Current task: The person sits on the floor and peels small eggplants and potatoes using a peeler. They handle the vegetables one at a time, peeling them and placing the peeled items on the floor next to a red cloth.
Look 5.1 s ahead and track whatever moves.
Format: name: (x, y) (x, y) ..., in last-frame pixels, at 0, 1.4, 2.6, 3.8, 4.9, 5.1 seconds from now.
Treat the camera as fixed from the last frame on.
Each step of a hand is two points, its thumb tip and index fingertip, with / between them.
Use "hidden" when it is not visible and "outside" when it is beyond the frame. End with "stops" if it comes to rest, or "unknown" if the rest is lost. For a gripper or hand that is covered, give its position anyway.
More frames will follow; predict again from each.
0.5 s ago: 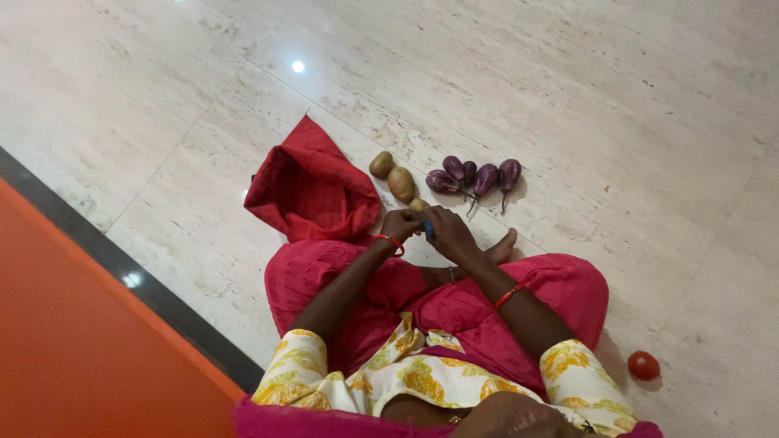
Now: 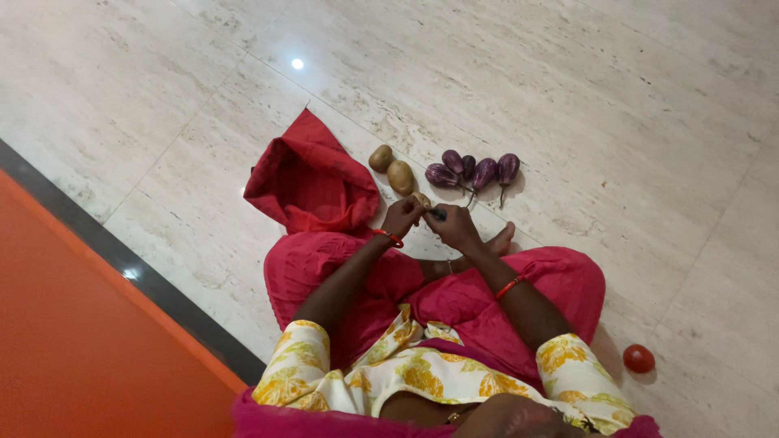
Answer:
small black and blue handheld tool (peeler): (436, 214) (434, 186) (428, 208) (418, 202) stops
left hand: (425, 205)/(421, 210) (414, 202)/(415, 212) (432, 210)/(435, 216) (423, 208)/(423, 199) (420, 208)/(420, 197) (419, 209)/(412, 195)
right hand: (425, 214)/(433, 221) (419, 209)/(415, 191) (433, 194)/(429, 196) (429, 213)/(421, 188) (429, 211)/(421, 195) (426, 210)/(421, 195)

